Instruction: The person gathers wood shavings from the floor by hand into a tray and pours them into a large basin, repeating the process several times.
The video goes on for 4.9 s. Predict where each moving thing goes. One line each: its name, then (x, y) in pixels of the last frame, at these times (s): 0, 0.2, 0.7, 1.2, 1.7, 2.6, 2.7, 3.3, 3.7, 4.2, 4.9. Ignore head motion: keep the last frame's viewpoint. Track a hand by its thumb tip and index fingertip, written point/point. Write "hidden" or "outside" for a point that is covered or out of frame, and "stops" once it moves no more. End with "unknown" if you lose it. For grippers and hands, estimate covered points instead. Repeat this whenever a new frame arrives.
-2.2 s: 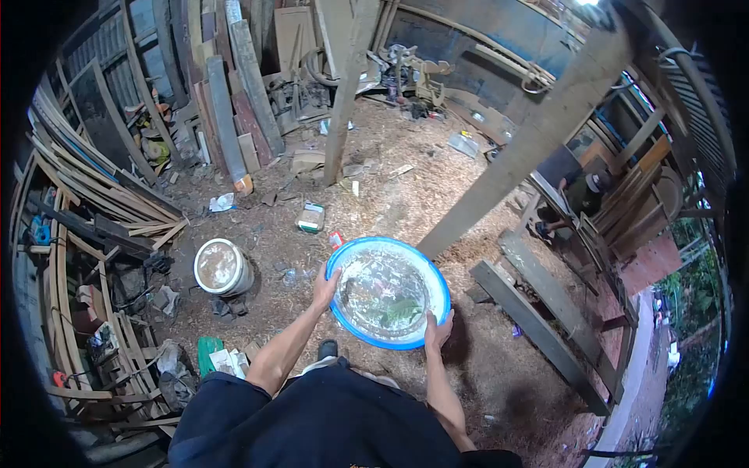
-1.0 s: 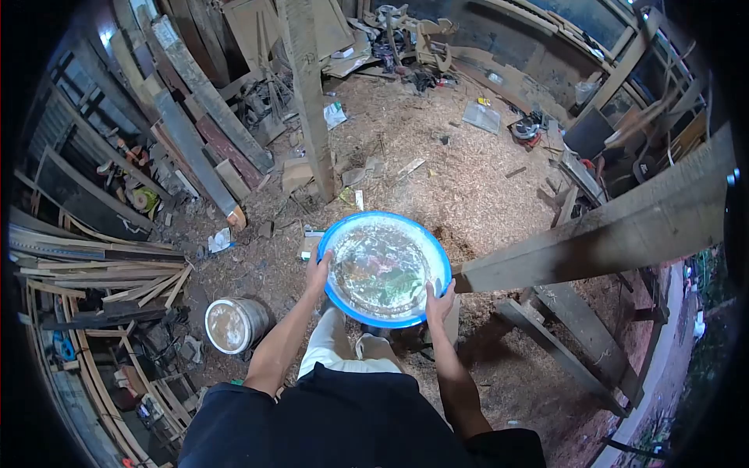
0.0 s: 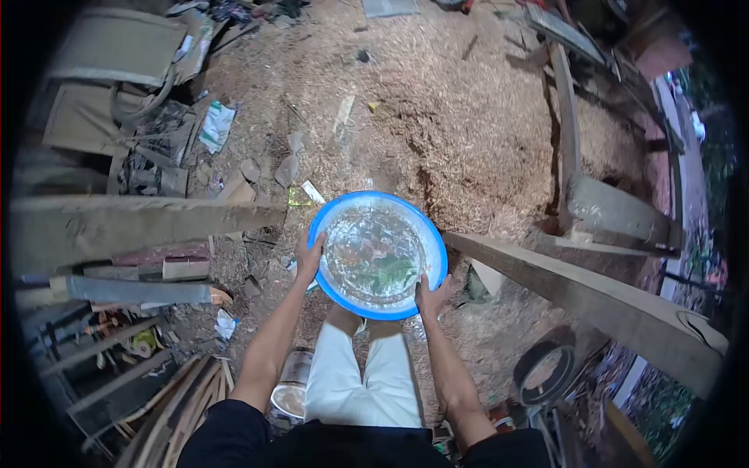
round tray with blue rim: (377, 255) (374, 240) (380, 202) (395, 186) (392, 184) (389, 167) stops
heap of wood shavings: hidden hidden hidden hidden hidden hidden hidden (425, 136) (439, 146) (428, 152) (401, 161)
left hand: (322, 237)/(315, 229) (336, 208)/(329, 202) (368, 163)/(361, 156) (384, 141)/(380, 138) (383, 143)/(377, 134) (367, 134)/(360, 128) (368, 135)/(361, 129) (416, 115)/(413, 98) (454, 131)/(461, 116) (443, 133)/(450, 123) (405, 149)/(411, 138)
right hand: (423, 276)/(450, 275) (414, 254)/(435, 256) (410, 218)/(421, 222) (431, 203)/(431, 206) (421, 201)/(427, 205) (415, 177)/(433, 182) (413, 179)/(431, 183) (455, 149)/(474, 150) (457, 128)/(473, 126) (448, 136)/(461, 132) (412, 151)/(422, 148)

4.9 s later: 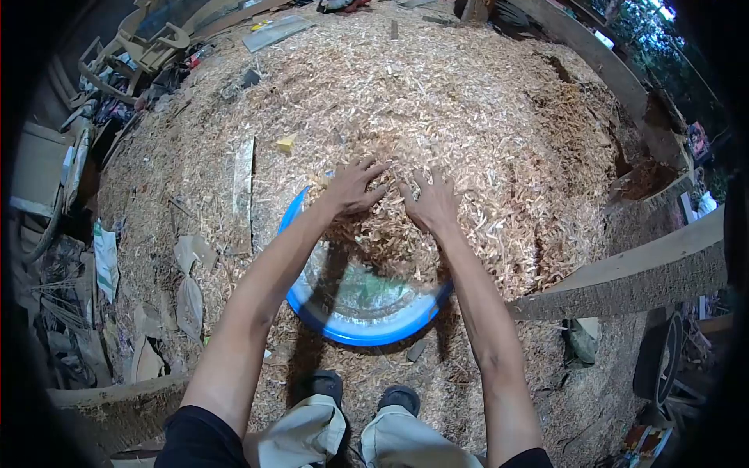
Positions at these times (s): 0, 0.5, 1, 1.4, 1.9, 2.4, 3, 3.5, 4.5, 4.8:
heap of wood shavings: (389, 222) (368, 252) (382, 246) (390, 225) (393, 216) (383, 230) (359, 258) (359, 263) (364, 257) (360, 257)
left hand: (384, 191)/(387, 165) (347, 230)/(359, 201) (395, 168)/(390, 134) (431, 142)/(427, 109) (407, 115)/(404, 82) (385, 173)/(384, 138) (365, 245)/(368, 210) (354, 252)/(352, 215) (334, 212)/(310, 176) (303, 224)/(262, 169)
right hand: (404, 187)/(419, 174) (374, 221)/(385, 207) (441, 155)/(464, 137) (453, 123)/(478, 102) (428, 98)/(448, 86) (410, 141)/(427, 127) (373, 235)/(387, 219) (359, 247)/(375, 222) (417, 295)/(441, 299) (433, 299)/(483, 295)

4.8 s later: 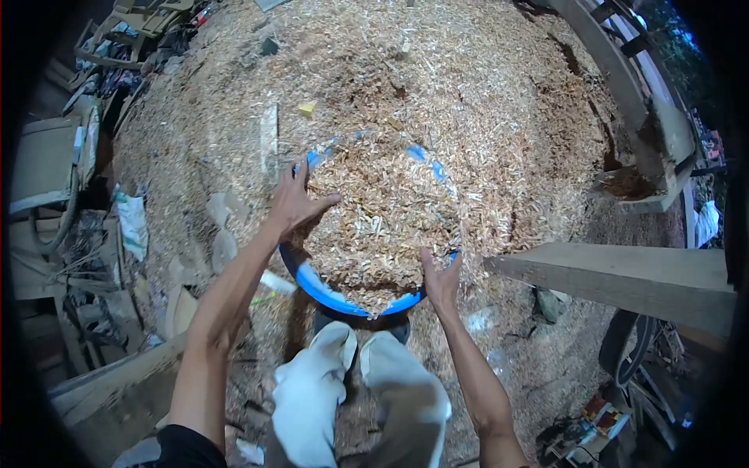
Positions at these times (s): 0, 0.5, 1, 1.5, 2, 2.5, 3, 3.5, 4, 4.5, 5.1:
round tray with blue rim: (370, 225) (396, 360) outside outside outside (649, 423) (656, 383) (623, 372) (622, 351) stops
heap of wood shavings: (374, 220) outside hidden hidden hidden hidden (681, 393) (651, 369) (649, 349) stops
left hand: (338, 201)/(303, 156) outside/(99, 258) unknown
right hand: (421, 253)/(459, 252) (569, 465)/(603, 396) unknown

